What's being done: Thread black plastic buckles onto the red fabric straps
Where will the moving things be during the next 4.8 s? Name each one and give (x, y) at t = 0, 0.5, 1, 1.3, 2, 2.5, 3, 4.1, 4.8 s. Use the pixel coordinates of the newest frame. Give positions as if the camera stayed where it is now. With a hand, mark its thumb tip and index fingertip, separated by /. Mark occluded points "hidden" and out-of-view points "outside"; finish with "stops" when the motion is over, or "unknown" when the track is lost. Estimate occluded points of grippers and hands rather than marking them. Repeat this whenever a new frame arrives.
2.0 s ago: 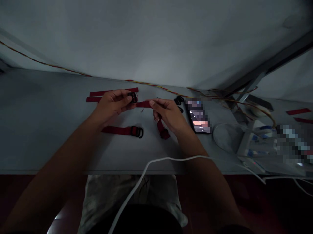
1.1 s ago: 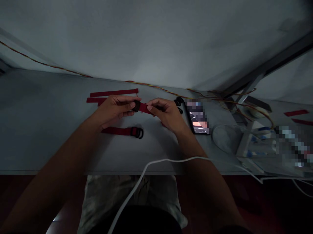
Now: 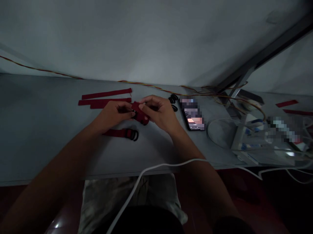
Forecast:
red fabric strap: (140, 113) (139, 114) (141, 112) (140, 109) (127, 113) (126, 118) (123, 119) (134, 114) (133, 105)
black plastic buckle: (134, 112) (135, 112) (135, 111) (133, 109) (141, 112) (140, 117) (140, 118) (138, 114) (137, 105)
left hand: (138, 114)/(136, 111) (139, 113)/(138, 109) (137, 111)/(135, 105) (133, 108)/(131, 101) (112, 114)/(113, 116) (118, 118)/(117, 115) (111, 118)/(108, 118) (140, 118)/(144, 110) (141, 110)/(140, 102)
right hand: (138, 105)/(138, 105) (139, 114)/(139, 113) (132, 121)/(136, 109) (129, 117)/(132, 106) (138, 120)/(144, 113) (133, 123)/(134, 116) (135, 124)/(134, 118) (144, 112)/(149, 112) (142, 102)/(147, 107)

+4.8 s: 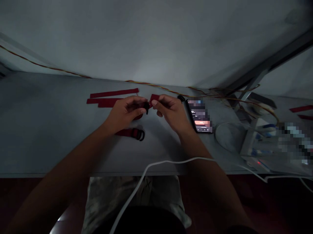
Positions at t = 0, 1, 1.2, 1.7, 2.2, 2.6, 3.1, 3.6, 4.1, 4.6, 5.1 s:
red fabric strap: (141, 105) (143, 111) (143, 112) (144, 111) (145, 114) (146, 105) (141, 105) (137, 106) (137, 105) (138, 106) (140, 107)
black plastic buckle: (145, 105) (143, 112) (145, 112) (143, 112) (141, 115) (142, 108) (144, 103) (141, 103) (142, 102) (143, 104) (145, 108)
left hand: (150, 110)/(147, 102) (147, 110)/(146, 107) (147, 113)/(149, 108) (142, 108)/(149, 105) (145, 108)/(151, 109) (150, 111)/(146, 107) (147, 108)/(145, 98) (142, 107)/(141, 106) (140, 106)/(144, 98) (147, 108)/(150, 99) (146, 111)/(152, 102)
right hand: (150, 102)/(155, 108) (148, 108)/(152, 108) (150, 107)/(153, 108) (148, 107)/(153, 103) (150, 107)/(151, 110) (156, 96)/(156, 102) (150, 98)/(150, 99) (144, 103)/(143, 100) (145, 102)/(142, 104) (146, 101)/(150, 103) (151, 106)/(148, 103)

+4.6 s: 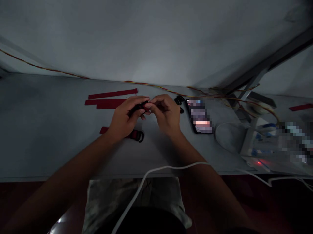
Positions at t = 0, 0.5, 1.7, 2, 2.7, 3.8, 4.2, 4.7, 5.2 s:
red fabric strap: (137, 107) (139, 109) (138, 108) (137, 111) (122, 124) (105, 126) (110, 126) stops
black plastic buckle: (142, 105) (144, 109) (145, 108) (144, 111) (134, 121) (123, 127) stops
red strap with black buckle: (128, 135) (128, 135) (128, 135) (128, 135) (128, 135) (118, 139) (111, 139) stops
red fabric strap: (109, 106) (109, 106) (109, 106) (109, 106) (109, 106) (109, 106) (123, 105) (110, 110) (110, 110)
black plastic buckle: hidden hidden hidden hidden (168, 115) (167, 113) (160, 114) (164, 113) (164, 113)
left hand: (146, 109)/(149, 100) (145, 112)/(151, 104) (141, 107)/(143, 106) (136, 109)/(140, 109) (117, 125)/(126, 120) (122, 131)/(124, 116) (143, 108)/(145, 103) (133, 109)/(135, 107) (137, 105)/(135, 105)
right hand: (145, 103)/(149, 104) (150, 107)/(146, 104) (143, 107)/(140, 103) (140, 115)/(137, 112) (130, 125)/(127, 118) (168, 111)/(167, 108) (162, 117)/(160, 112) (185, 100)/(180, 98) (173, 104)/(173, 100)

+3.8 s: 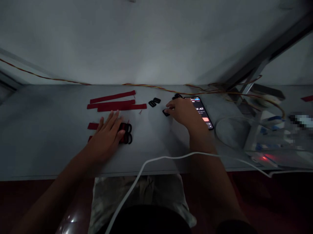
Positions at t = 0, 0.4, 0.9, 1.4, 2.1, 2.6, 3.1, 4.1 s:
red strap with black buckle: (118, 139) (112, 140) stops
red fabric strap: (122, 108) (119, 108) (107, 113) (109, 113) (118, 111) (120, 117) (131, 116) (134, 118)
black plastic D-rings: (175, 100) (175, 100) (176, 99) (172, 100) (141, 105) (141, 112) (152, 113) hidden
black plastic buckle: (166, 112) (159, 113) (163, 112) (163, 112) hidden hidden hidden (138, 103)
left hand: (122, 131)/(124, 118) (142, 109)/(144, 104) (132, 110)/(133, 109) (135, 107)/(134, 106) (137, 106)/(137, 112) (140, 112)/(140, 113) (135, 112)/(133, 112) (137, 103)/(137, 103)
right hand: (166, 110)/(165, 107) (160, 117)/(158, 111) (182, 99)/(178, 97) (171, 103)/(171, 99) (141, 107)/(140, 105) (141, 113)/(143, 113) (151, 113)/(154, 113) (137, 109)/(140, 102)

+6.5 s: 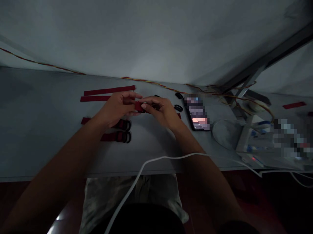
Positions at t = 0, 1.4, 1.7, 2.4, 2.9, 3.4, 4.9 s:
black plastic D-rings: hidden hidden hidden (155, 111) (148, 110) (146, 106) (140, 109)
black plastic buckle: (135, 104) (141, 105) (141, 106) (143, 109) (141, 109) (140, 104) (139, 105)
left hand: (143, 106)/(142, 98) (144, 106)/(139, 102) (138, 103)/(133, 99) (141, 117)/(142, 101) (141, 112)/(143, 103) (143, 109)/(147, 102) (141, 100)/(147, 101)
right hand: (140, 105)/(137, 102) (139, 112)/(142, 102) (138, 112)/(138, 102) (144, 116)/(138, 106) (151, 114)/(152, 111) (151, 112)/(149, 103) (148, 100)/(150, 102)

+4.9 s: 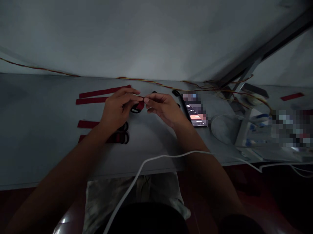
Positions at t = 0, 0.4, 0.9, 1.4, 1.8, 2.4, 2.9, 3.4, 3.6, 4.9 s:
red fabric strap: (138, 105) (142, 104) (136, 100) (131, 99) (132, 100) (133, 98) (135, 96) (135, 97) stops
black plastic D-rings: (136, 109) (141, 113) (141, 98) (138, 96) (140, 97) (140, 97) (140, 96) (139, 95) (139, 94) hidden
black plastic buckle: (135, 105) (137, 108) (137, 99) (134, 97) (135, 98) (135, 97) (129, 95) (129, 97) (134, 96) (137, 98)
left hand: (137, 99)/(143, 100) (140, 105)/(145, 105) (145, 103)/(139, 95) (134, 101)/(136, 96) (137, 102)/(141, 95) (142, 101)/(143, 94) (140, 100)/(141, 91) (141, 102)/(142, 93) (139, 100)/(138, 91) (142, 103)/(140, 94)
right hand: (143, 100)/(146, 101) (145, 96)/(148, 100) (147, 94)/(149, 92) (138, 99)/(139, 101) (140, 98)/(144, 99) (141, 97)/(141, 97) (142, 101)/(140, 99) (140, 104)/(141, 100) (142, 98)/(143, 97) (143, 98)/(146, 96)

